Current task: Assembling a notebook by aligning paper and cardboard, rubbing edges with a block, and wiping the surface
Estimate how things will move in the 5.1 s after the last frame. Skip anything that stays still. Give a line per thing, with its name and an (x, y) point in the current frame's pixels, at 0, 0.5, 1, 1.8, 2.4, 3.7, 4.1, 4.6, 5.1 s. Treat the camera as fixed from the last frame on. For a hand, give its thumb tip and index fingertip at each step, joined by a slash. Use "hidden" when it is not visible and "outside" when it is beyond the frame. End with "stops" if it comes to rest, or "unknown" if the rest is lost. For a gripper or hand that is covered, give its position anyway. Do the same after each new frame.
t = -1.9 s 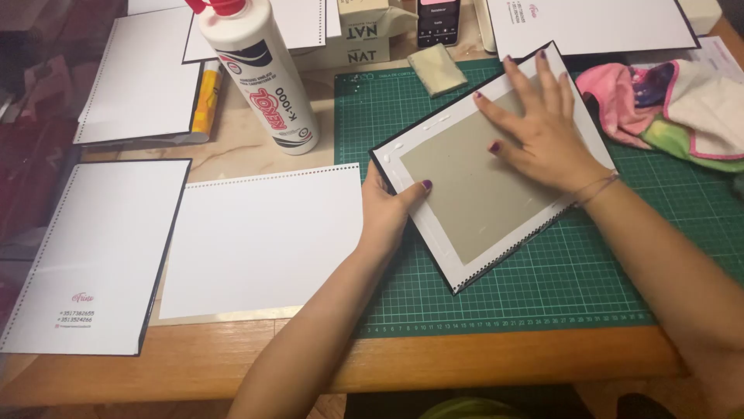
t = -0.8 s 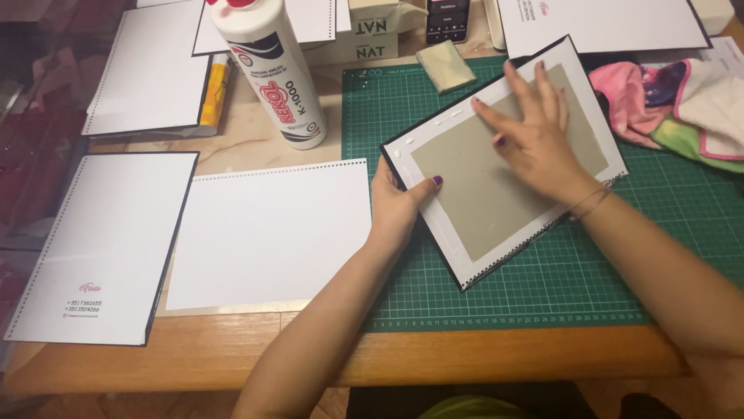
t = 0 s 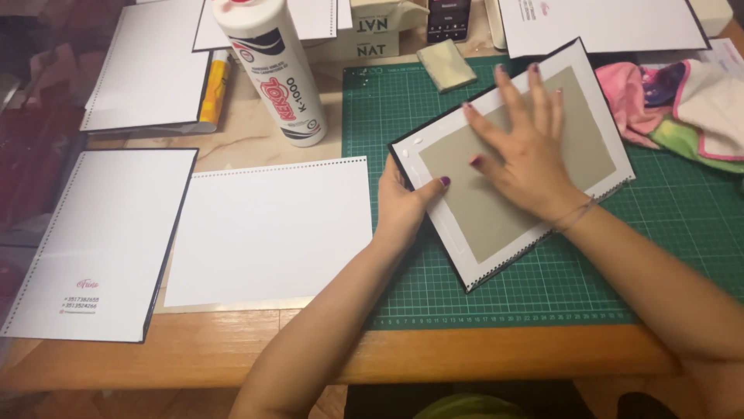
grey cardboard cover with white border: (511, 165) (513, 167) (513, 168) (519, 171) (520, 169) (531, 158) (531, 143) (499, 164) (494, 170)
left hand: (444, 179)/(422, 150) (441, 181)/(423, 152) (449, 178)/(423, 149) (450, 181)/(428, 149) (446, 184)/(428, 149) (399, 139)/(410, 130) (419, 156)/(412, 141) (410, 160)/(395, 148) (415, 163)/(401, 148)
right hand: (474, 162)/(458, 107) (451, 192)/(424, 141) (452, 185)/(433, 129) (438, 211)/(412, 155) (435, 212)/(416, 147) (531, 120)/(516, 14) (554, 104)/(576, 12) (507, 121)/(542, 23) (417, 171)/(397, 132)

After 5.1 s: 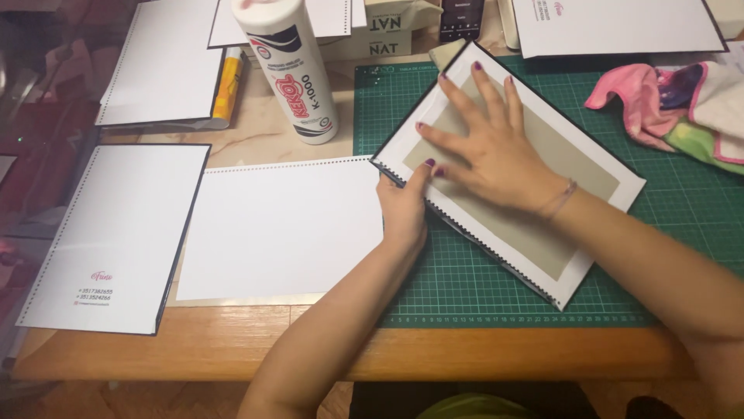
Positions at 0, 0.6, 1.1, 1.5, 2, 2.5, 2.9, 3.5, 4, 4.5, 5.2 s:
grey cardboard cover with white border: (508, 171) (510, 175) (511, 175) (510, 175) (511, 177) (511, 178) (509, 178) (513, 179) (512, 184) (513, 164) (523, 207)
left hand: (429, 162)/(415, 148) (433, 166)/(423, 153) (435, 165)/(424, 152) (437, 165)/(426, 154) (438, 165)/(426, 151) (437, 166)/(427, 152) (436, 167)/(426, 153) (433, 170)/(432, 147) (439, 166)/(431, 155) (430, 138)/(418, 122) (579, 147)/(598, 143)
right hand: (433, 170)/(412, 131) (462, 141)/(445, 114) (448, 146)/(424, 110) (473, 101)/(466, 68) (487, 97)/(471, 75) (498, 90)/(483, 66) (473, 118)/(456, 85) (419, 197)/(388, 159) (476, 170)/(454, 117) (576, 133)/(521, 115) outside/(666, 125)

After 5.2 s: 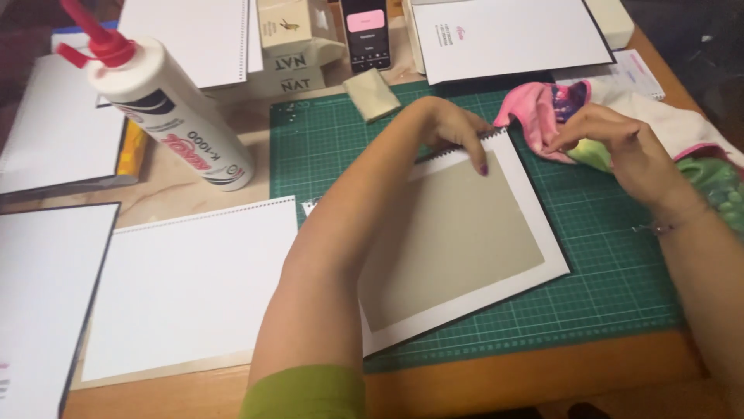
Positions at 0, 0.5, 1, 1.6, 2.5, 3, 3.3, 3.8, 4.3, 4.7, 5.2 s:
white hole-punched paper sheet: (195, 289) (195, 289) (195, 289) (195, 289) (195, 289) (195, 289) (195, 289) (195, 289) (195, 289) (208, 274) (358, 210)
pink, green and white cloth: (634, 130) (651, 143) (664, 133) (682, 136) (676, 137) (563, 108) stops
left hand: (482, 174)/(504, 165) (511, 138)/(497, 140) (527, 78)/(550, 86) (555, 71)/(562, 70) (500, 90)/(502, 115) (337, 233)/(327, 200) (310, 223)/(309, 195) (296, 218)/(292, 186) (253, 226)/(269, 231) (249, 228)/(271, 235) (197, 229)/(192, 204)
right hand: (630, 126)/(553, 150) (548, 112)/(540, 108) (560, 107)/(546, 100) (590, 94)/(567, 82) (559, 128)/(601, 61) (551, 188)/(566, 138) (573, 174)/(574, 138) (540, 170)/(537, 146) (301, 192)/(290, 179) (284, 197)/(274, 174) (462, 144)/(451, 80)

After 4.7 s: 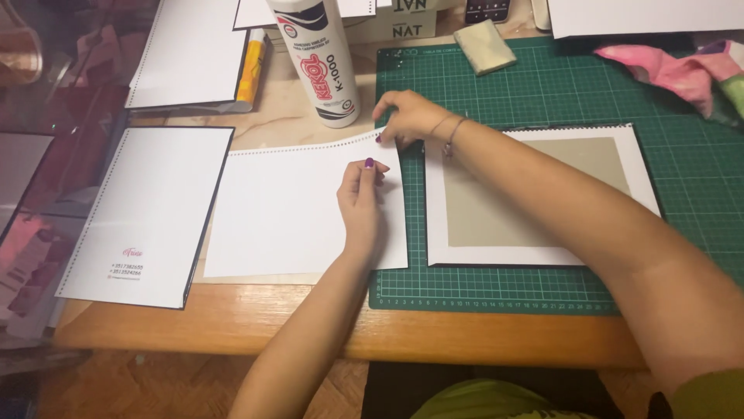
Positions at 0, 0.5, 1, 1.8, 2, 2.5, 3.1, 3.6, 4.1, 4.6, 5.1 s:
white hole-punched paper sheet: (308, 207) (502, 146) (574, 193) (562, 187) (560, 190) (560, 192) (554, 194) (546, 197) (542, 199) (542, 200) (537, 203)
left hand: (365, 163)/(384, 172) (342, 147)/(341, 122) (418, 138)/(421, 123) (437, 184)/(442, 149) stops
right hand: (383, 144)/(375, 121) (607, 97)/(606, 27) (666, 147)/(667, 99) (644, 141)/(644, 95) (641, 144)/(639, 97) (641, 144)/(639, 98) (642, 145)/(639, 99) (649, 144)/(658, 101) (642, 148)/(655, 113) (638, 147)/(653, 117) (637, 143)/(658, 119)

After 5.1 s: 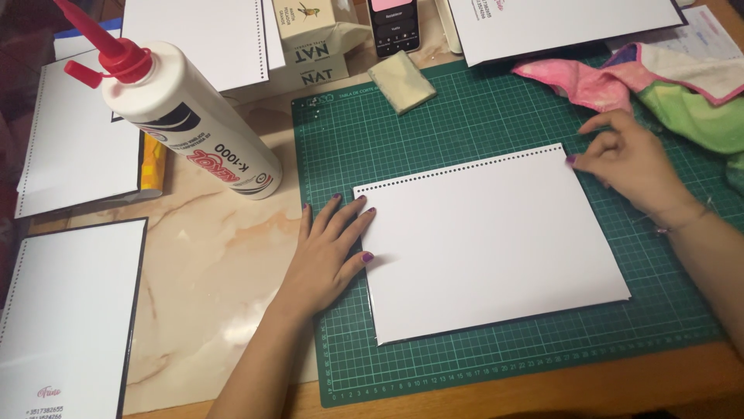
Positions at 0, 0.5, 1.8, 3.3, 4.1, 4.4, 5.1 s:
white hole-punched paper sheet: (481, 241) (482, 238) (485, 231) (467, 221) (465, 229) stops
left hand: (372, 253)/(372, 212) (299, 220)/(315, 184) (284, 215)/(305, 182) (340, 174)/(346, 183) (339, 179)/(349, 189) stops
right hand: (569, 162)/(584, 135) (593, 153)/(601, 122) (586, 148)/(593, 119) (389, 163)/(385, 165) (426, 160)/(447, 163) (481, 150)/(502, 150) (531, 135)/(528, 149)

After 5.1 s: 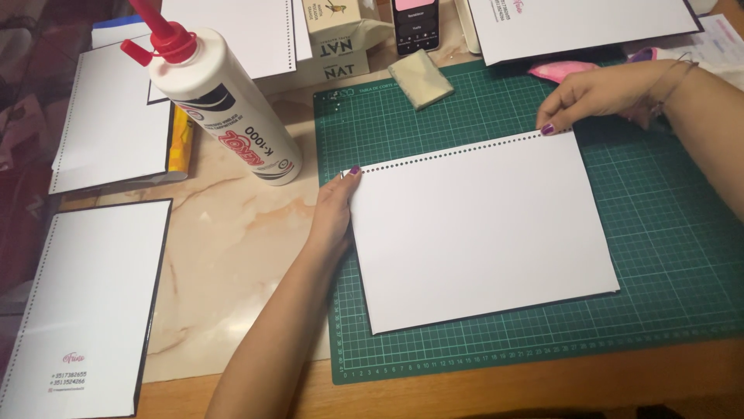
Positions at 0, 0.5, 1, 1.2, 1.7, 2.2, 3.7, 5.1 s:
white hole-punched paper sheet: (477, 228) (471, 225) (474, 227) (475, 227) (475, 226) (476, 232) (468, 195) (474, 214)
left hand: (359, 171)/(366, 183) (355, 170)/(360, 184) (356, 171)/(363, 184) (356, 171)/(363, 183) (356, 171)/(364, 182) (355, 173)/(361, 183) (325, 148)/(337, 152) (338, 151)/(363, 146)
right hand: (548, 133)/(545, 148) (563, 134)/(536, 134) (561, 133)/(537, 137) (561, 132)/(536, 136) (561, 132)/(541, 136) (562, 107)/(558, 142) (582, 76)/(562, 86) (565, 114)/(559, 127)

